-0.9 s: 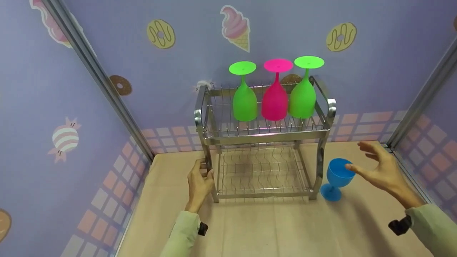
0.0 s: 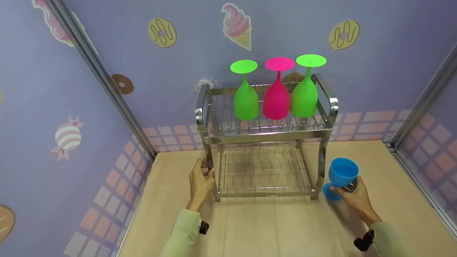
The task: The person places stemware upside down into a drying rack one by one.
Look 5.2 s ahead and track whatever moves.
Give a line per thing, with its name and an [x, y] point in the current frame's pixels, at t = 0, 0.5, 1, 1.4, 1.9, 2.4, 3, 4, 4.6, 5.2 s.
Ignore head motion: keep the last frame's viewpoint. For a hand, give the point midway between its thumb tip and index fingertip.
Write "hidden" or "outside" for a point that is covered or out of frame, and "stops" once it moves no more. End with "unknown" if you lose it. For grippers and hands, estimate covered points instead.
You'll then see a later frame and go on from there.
blue plastic goblet: [341, 176] [346, 173] [346, 170] [326, 170] [309, 171] [293, 176] [287, 173] [288, 172] [279, 138] [243, 99]
left hand: [210, 163] [210, 163] [209, 161] [227, 162] [253, 170] [270, 173] [267, 172] [268, 174] [229, 161] [208, 159]
right hand: [339, 177] [345, 173] [345, 171] [329, 170] [305, 172] [288, 176] [287, 177] [291, 167] [282, 132] [242, 92]

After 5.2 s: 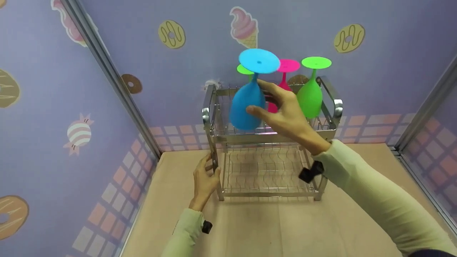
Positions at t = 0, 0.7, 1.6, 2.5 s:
blue plastic goblet: [250, 98] [227, 90] [221, 97] [225, 99]
right hand: [249, 92] [223, 85] [218, 91] [226, 90]

